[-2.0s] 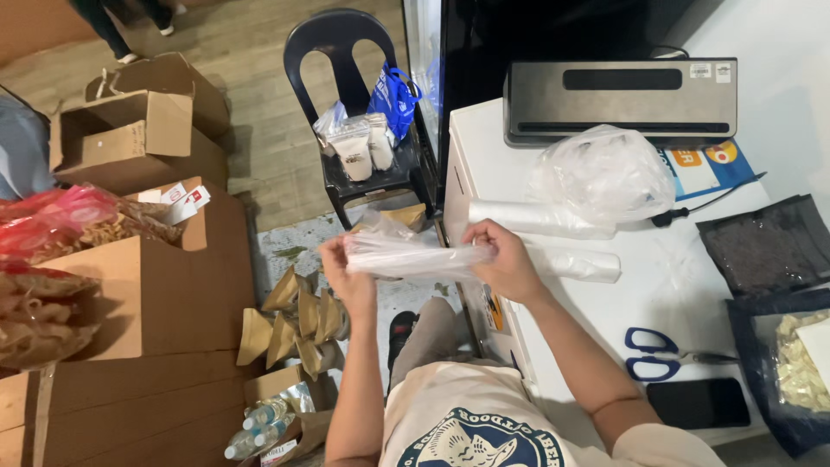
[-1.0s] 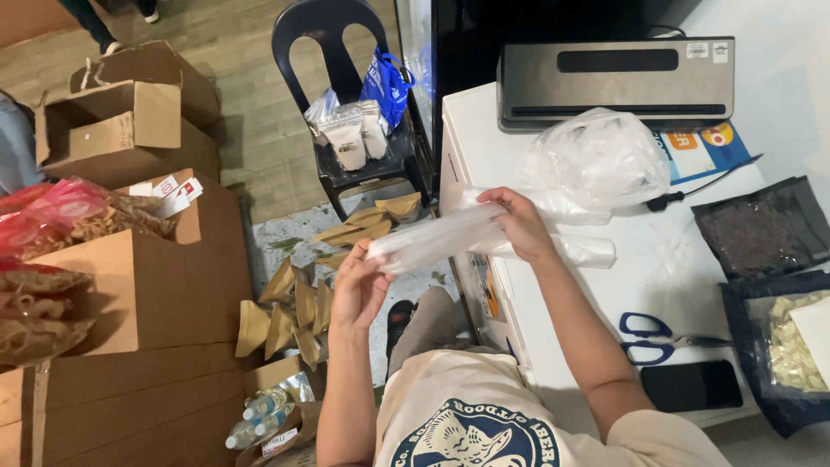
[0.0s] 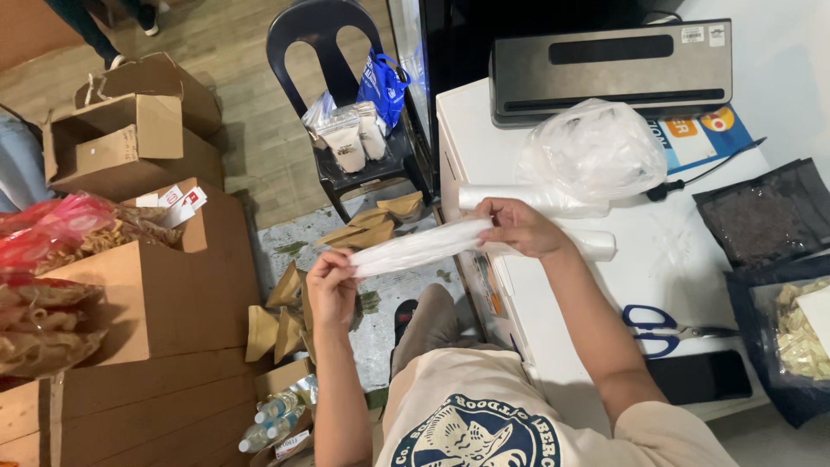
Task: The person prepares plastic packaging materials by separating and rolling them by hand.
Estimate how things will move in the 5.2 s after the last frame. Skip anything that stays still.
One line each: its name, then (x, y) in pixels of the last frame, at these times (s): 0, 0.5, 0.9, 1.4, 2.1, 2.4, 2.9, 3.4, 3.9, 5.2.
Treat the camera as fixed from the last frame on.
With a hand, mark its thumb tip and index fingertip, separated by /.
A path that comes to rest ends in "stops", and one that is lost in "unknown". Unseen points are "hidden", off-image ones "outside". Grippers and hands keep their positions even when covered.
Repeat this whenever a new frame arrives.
thin clear plastic bag: (420, 246) (412, 289) (438, 269) (430, 273) (414, 263) (424, 247) (431, 256) (406, 259) (408, 264) (429, 251)
left hand: (355, 273)/(346, 271) (401, 263)/(400, 254) (432, 308)/(443, 298) (428, 294)/(415, 310) (378, 277)/(392, 294) (428, 265)/(431, 278) (432, 286)/(436, 306) (418, 288)/(425, 296) (417, 290)/(422, 307) (425, 257)/(432, 251)
right hand: (481, 244)/(484, 233) (444, 292)/(438, 274) (465, 249)/(468, 238) (438, 302)/(406, 255) (453, 261)/(446, 263) (437, 277)/(439, 280) (437, 281)/(433, 238) (425, 285)/(417, 271) (425, 294)/(420, 279) (448, 245)/(458, 251)

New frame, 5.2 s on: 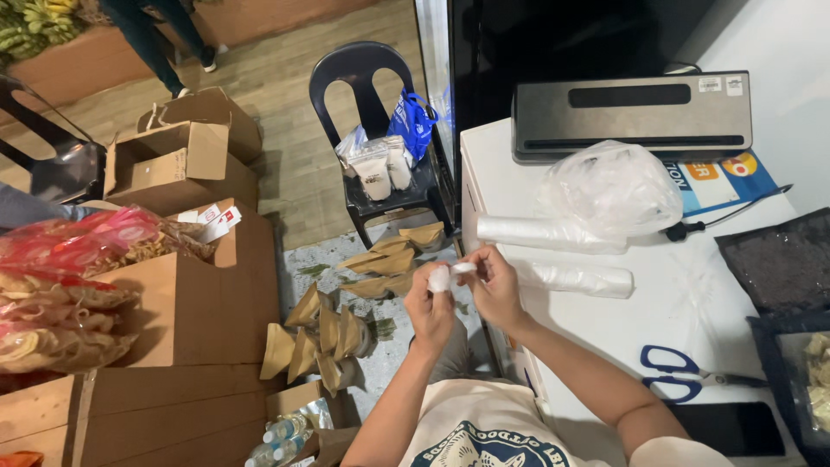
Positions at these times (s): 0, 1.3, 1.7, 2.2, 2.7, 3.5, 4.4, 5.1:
thin clear plastic bag: (444, 276) (461, 252) (453, 259) (452, 262) (457, 262) (460, 264) (448, 276) (470, 250)
left hand: (438, 281)/(445, 276) (453, 286)/(453, 276) (446, 287)/(447, 287) (447, 286)/(452, 285) (451, 287)/(453, 286) (453, 289)/(447, 281) (466, 276)/(467, 273) (469, 279)/(460, 264)
right hand: (462, 272)/(471, 278) (450, 277)/(453, 269) (457, 288)/(449, 285) (454, 288)/(449, 294) (456, 280)/(459, 280) (475, 277)/(471, 260) (466, 279)/(479, 259) (491, 238)/(492, 254)

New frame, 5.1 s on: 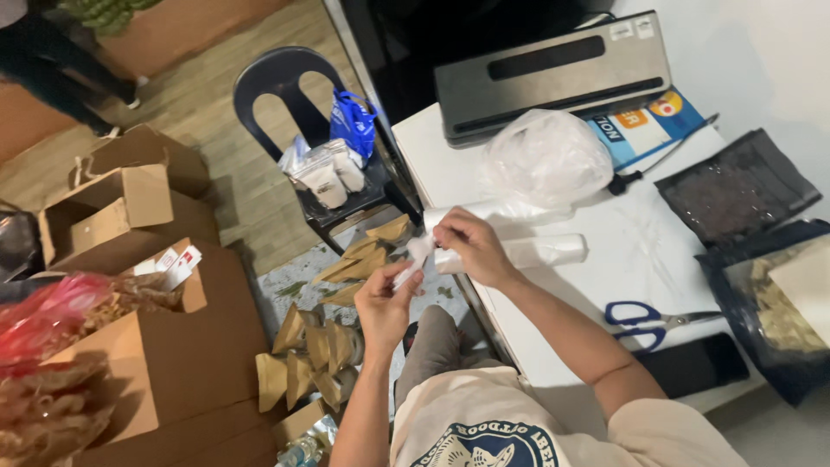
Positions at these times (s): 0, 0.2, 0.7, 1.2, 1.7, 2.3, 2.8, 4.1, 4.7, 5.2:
thin clear plastic bag: (418, 253) (435, 244) hidden hidden hidden hidden hidden hidden hidden hidden
thin clear plastic bag: hidden hidden hidden hidden hidden hidden hidden (494, 228) (549, 238) (574, 237)
roll of clear plastic bags: (523, 253) (523, 253) (523, 253) (523, 253) (523, 253) (523, 253) (500, 257) (448, 246) (428, 260) (397, 271)
translucent bag filled with plastic bundles: (547, 160) (547, 160) (547, 156) (549, 151) (541, 142) (521, 151) stops
left hand: (422, 282)/(411, 268) (437, 278)/(428, 264) (477, 229)/(481, 218) (508, 183)/(503, 174) (501, 169)/(489, 155) (447, 174)/(445, 158) (494, 285)/(494, 249) (461, 249)/(462, 238) (446, 258)/(430, 245) (399, 273)/(397, 261)
right hand: (435, 237)/(440, 252) (457, 223)/(455, 232) (540, 166)/(556, 136) (513, 177)/(504, 169) (512, 164)/(503, 167) (505, 177)/(485, 164) (462, 234)/(450, 218) (530, 179)/(516, 175) (664, 212)/(653, 173) (725, 204)/(714, 152)

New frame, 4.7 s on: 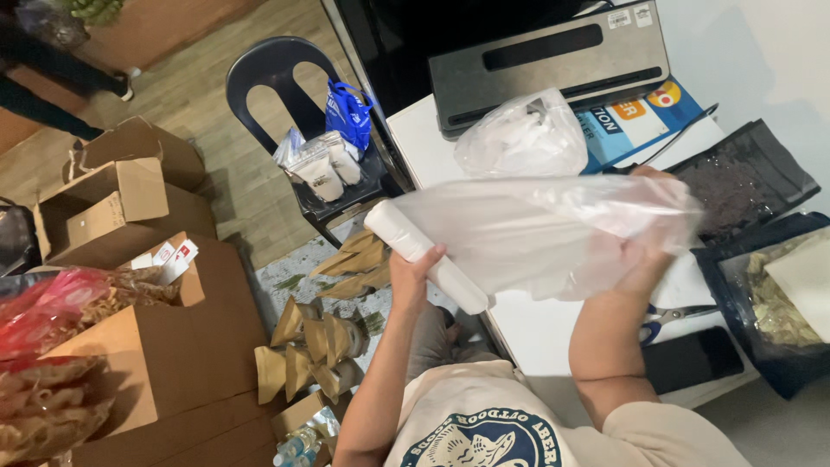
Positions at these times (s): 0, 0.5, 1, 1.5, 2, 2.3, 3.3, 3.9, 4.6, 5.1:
thin clear plastic bag: (551, 233) (577, 233) (544, 242) (717, 252) (490, 233) (431, 246) (429, 245) (405, 262) (398, 257) (417, 262)
roll of clear plastic bags: (427, 257) (395, 268) (386, 275) (371, 247) (519, 235) stops
left hand: (444, 254)/(429, 241) (397, 270)/(395, 258) (401, 253)/(388, 246) (329, 245)/(338, 244) (459, 267)/(417, 251) (389, 239)/(373, 225) (401, 260)/(396, 254) (407, 273)/(368, 293) (302, 265)/(299, 283) (396, 265)/(358, 257)
right hand: (673, 208)/(661, 167) (737, 199)/(726, 144) (627, 222)/(686, 195) (650, 189)/(671, 157) (491, 195)/(492, 176) (432, 202)/(431, 192) (423, 190)/(418, 193) (386, 263)/(387, 216) (423, 234)/(412, 200) (409, 203)/(424, 208)

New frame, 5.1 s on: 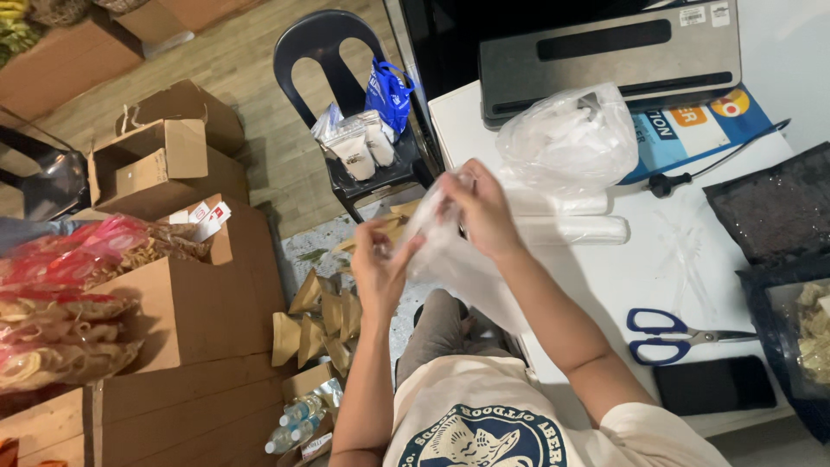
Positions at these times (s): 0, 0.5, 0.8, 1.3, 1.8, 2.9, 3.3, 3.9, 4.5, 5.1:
thin clear plastic bag: (444, 246) (406, 233) (406, 221) (414, 218) (426, 225) (402, 245) (399, 239) (416, 241) (422, 272) (427, 239)
left hand: (422, 247)/(386, 235) (372, 246)/(369, 241) (372, 239)/(368, 234) (403, 266)/(382, 248) (412, 290)/(396, 269) (360, 267)/(353, 243) (357, 280)/(345, 270) (368, 296)/(355, 285) (451, 294)/(444, 287) (398, 280)/(407, 290)
right hand: (444, 187)/(457, 193) (438, 213)/(424, 202) (429, 214)/(431, 193) (452, 182)/(452, 171) (453, 178)/(456, 166) (443, 240)/(440, 222) (460, 213)/(457, 187) (483, 210)/(483, 202) (425, 263)/(420, 257) (459, 211)/(455, 204)

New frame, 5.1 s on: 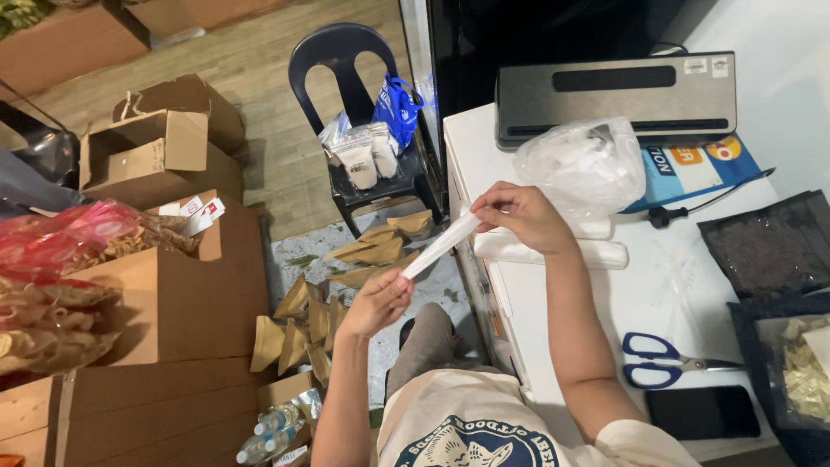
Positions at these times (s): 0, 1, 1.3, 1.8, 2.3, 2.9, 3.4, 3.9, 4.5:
thin clear plastic bag: (440, 246) (380, 253) (384, 254) (413, 256) (385, 261) (379, 269) (416, 289) (417, 290) (384, 271)
left hand: (406, 286)/(414, 296) (362, 247)/(376, 246) (389, 259)/(392, 238) (415, 282)/(421, 297) (399, 285)/(405, 283) (388, 277)/(401, 284) (420, 282)/(419, 273) (418, 280)/(417, 272) (400, 271)/(397, 260)
right hand: (476, 221)/(472, 214) (402, 266)/(412, 279) (420, 297)/(408, 267) (407, 276)/(405, 246) (407, 294)/(405, 274) (407, 291)/(417, 294) (425, 256)/(431, 251) (408, 264)/(416, 257) (401, 286)/(401, 272)

